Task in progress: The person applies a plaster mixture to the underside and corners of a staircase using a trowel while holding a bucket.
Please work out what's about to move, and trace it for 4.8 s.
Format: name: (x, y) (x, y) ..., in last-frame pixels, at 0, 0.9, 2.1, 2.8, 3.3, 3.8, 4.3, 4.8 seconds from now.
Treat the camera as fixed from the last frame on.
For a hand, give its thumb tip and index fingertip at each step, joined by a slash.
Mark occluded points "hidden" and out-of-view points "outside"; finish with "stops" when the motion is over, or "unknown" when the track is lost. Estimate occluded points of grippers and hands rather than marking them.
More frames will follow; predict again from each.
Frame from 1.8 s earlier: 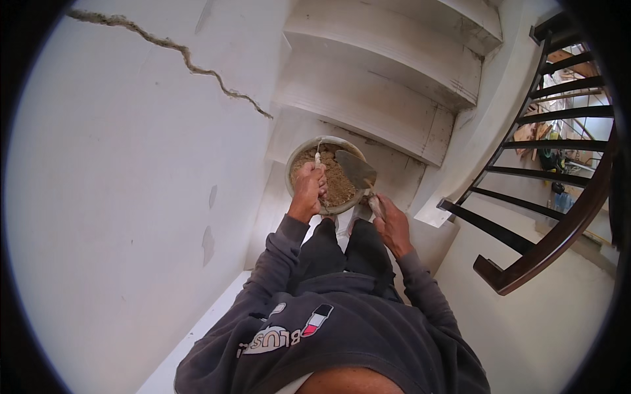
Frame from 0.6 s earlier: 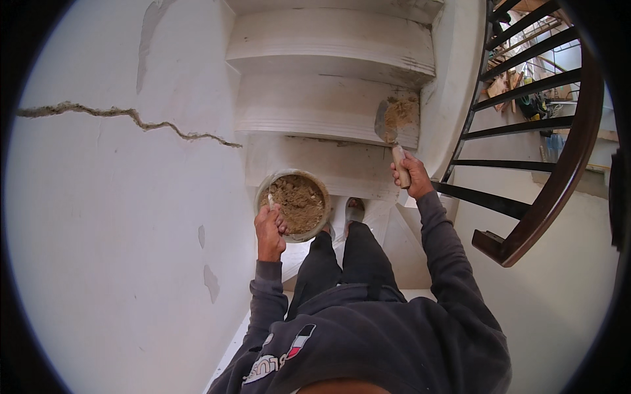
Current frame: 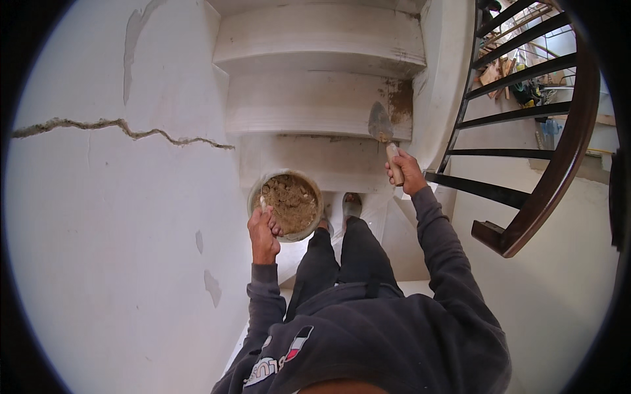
bucket of sandy plaster mix: (286, 205) (292, 195) (269, 212) (273, 208) (277, 201) (272, 203) (264, 215) (256, 227)
wooden-handled trowel: (386, 140) (313, 203) (346, 178) (299, 199) (301, 205) (357, 187) (393, 186) (394, 190)
left hand: (268, 208)/(270, 210) (278, 198)/(280, 198) (248, 217)/(254, 217) (257, 211)/(261, 210) (263, 205)/(267, 205) (252, 208)/(256, 208) (240, 221)/(245, 221) (231, 235)/(236, 235)
right hand: (394, 160)/(390, 148) (327, 221)/(325, 205) (356, 189)/(351, 186) (322, 223)/(318, 203) (317, 219)/(312, 209) (372, 211)/(367, 197) (399, 204)/(397, 195) (398, 207)/(397, 198)

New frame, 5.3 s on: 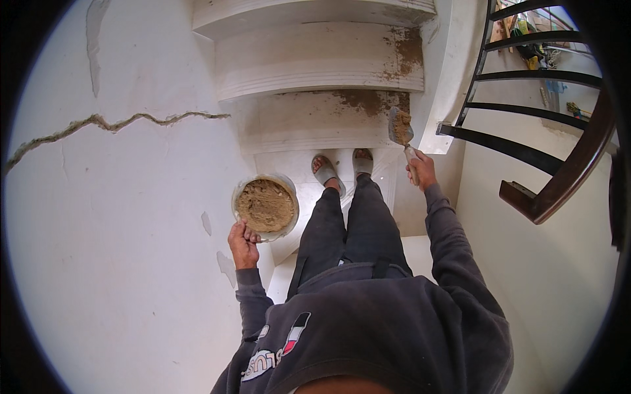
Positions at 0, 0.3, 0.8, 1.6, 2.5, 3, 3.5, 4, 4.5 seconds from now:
bucket of sandy plaster mix: (265, 207) (267, 211) (271, 220) stops
wooden-handled trowel: (405, 142) (389, 133) (384, 119) (404, 112) hidden hidden hidden hidden hidden
left hand: (240, 222)/(245, 222) (244, 226)/(248, 227) (249, 235)/(254, 235) (257, 231)/(258, 235) stops
right hand: (412, 161)/(411, 149) (399, 154)/(396, 140) (393, 139)/(391, 119) (422, 141)/(424, 131) unknown

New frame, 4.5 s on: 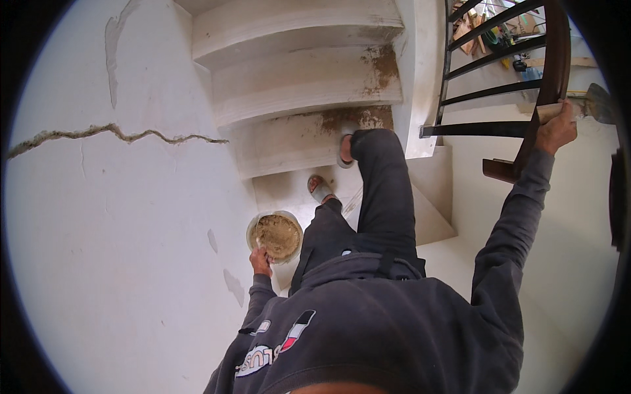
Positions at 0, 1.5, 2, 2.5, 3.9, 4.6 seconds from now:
bucket of sandy plaster mix: (275, 236) (270, 238) (274, 246) (276, 243) (272, 242) (278, 251)
wooden-handled trowel: (582, 107) (574, 114) (572, 112) (579, 105) (565, 112) (562, 110)
left hand: (264, 246)/(264, 250) (260, 253)/(260, 256) (261, 257)/(261, 260) (266, 253)/(266, 257) (260, 254)/(260, 256) (267, 263)/(268, 267)

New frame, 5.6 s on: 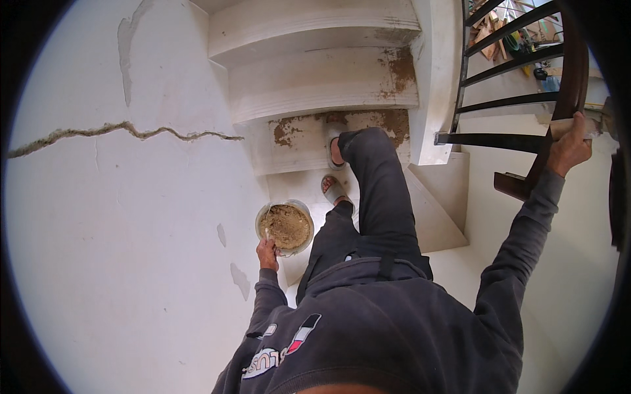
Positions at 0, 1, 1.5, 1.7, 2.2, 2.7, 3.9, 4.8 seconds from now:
bucket of sandy plaster mix: (285, 228) (267, 188) (250, 138) (246, 138) (240, 126) (236, 110) (234, 113) (228, 108)
wooden-handled trowel: (587, 125) (605, 136) (601, 132) (602, 132) (601, 136) (598, 139) (602, 135) (603, 133)
left hand: (273, 238)/(272, 242) (245, 201)/(247, 206) (220, 147)/(223, 153) (220, 142)/(221, 149) (218, 129)/(215, 136) (216, 113)/(214, 119) (214, 112)/(215, 117) (205, 107)/(201, 115)
right hand: (576, 112)/(575, 113) (586, 136)/(577, 131) (579, 127)/(572, 119) (581, 122)/(573, 120) (578, 121)/(572, 128) (575, 125)/(569, 133) (579, 118)/(573, 127) (581, 118)/(575, 127)

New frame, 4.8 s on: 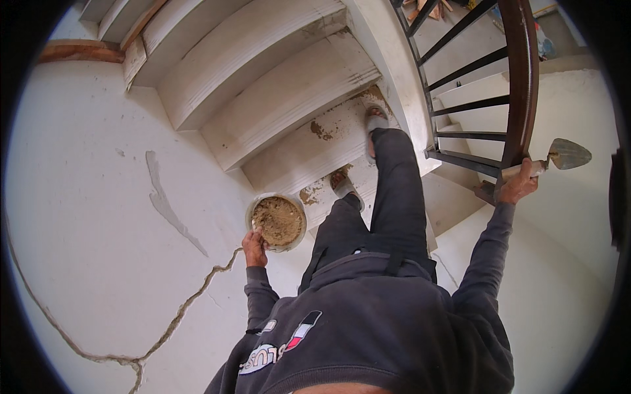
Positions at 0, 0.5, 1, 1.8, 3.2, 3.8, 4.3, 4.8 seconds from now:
bucket of sandy plaster mix: (276, 221) (280, 221) (283, 221) (292, 219) (295, 224) (298, 221) (295, 231) (290, 238)
wooden-handled trowel: (550, 161) (552, 157) (432, 154) (387, 106) (398, 113) (587, 120) (576, 103) (572, 107)
left hand: (260, 228)/(260, 234) (264, 228)/(264, 233) (268, 229)/(270, 233) (276, 245)/(278, 245) (281, 243)/(283, 245) (284, 234)/(285, 237) (282, 238)/(282, 243) (276, 250)/(277, 254)
right hand: (528, 159)/(524, 160) (528, 159)/(527, 156) (431, 190)/(438, 182) (387, 129)/(396, 115) (399, 152)/(406, 135) (538, 109)/(539, 102) (527, 88)/(538, 84) (526, 90)/(538, 85)

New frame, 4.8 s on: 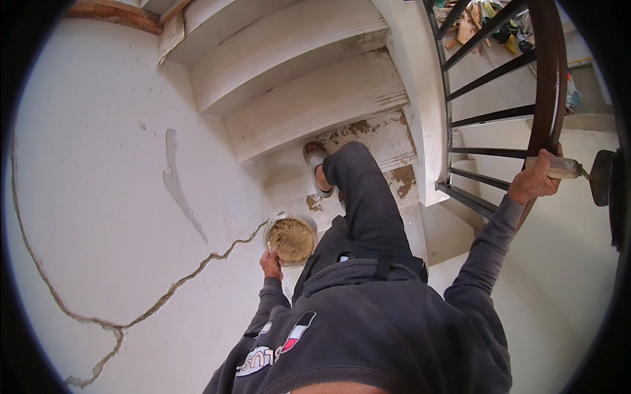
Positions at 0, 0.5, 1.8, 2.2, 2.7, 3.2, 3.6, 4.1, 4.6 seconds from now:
bucket of sandy plaster mix: (291, 239) (296, 241) (296, 252) (299, 246) (298, 232) (293, 229) (284, 196) (285, 118) (294, 108)
wooden-handled trowel: (584, 172) (585, 170) (582, 171) (586, 171) (587, 174) (588, 174) (531, 179) (347, 120) (317, 99)
left hand: (276, 248)/(276, 252) (280, 248)/(280, 252) (280, 263)/(282, 264) (284, 255)/(285, 258) (282, 244)/(284, 247) (280, 233)/(282, 237) (266, 195)/(269, 201) (275, 114)/(277, 119) (264, 105)/(271, 106)
right hand: (544, 149)/(556, 145) (543, 146)/(555, 143) (545, 148)/(555, 148) (545, 149)/(557, 145) (542, 150)/(557, 147) (544, 153)/(559, 148) (487, 195)/(495, 182) (374, 152)/(373, 133) (341, 120)/(334, 104)

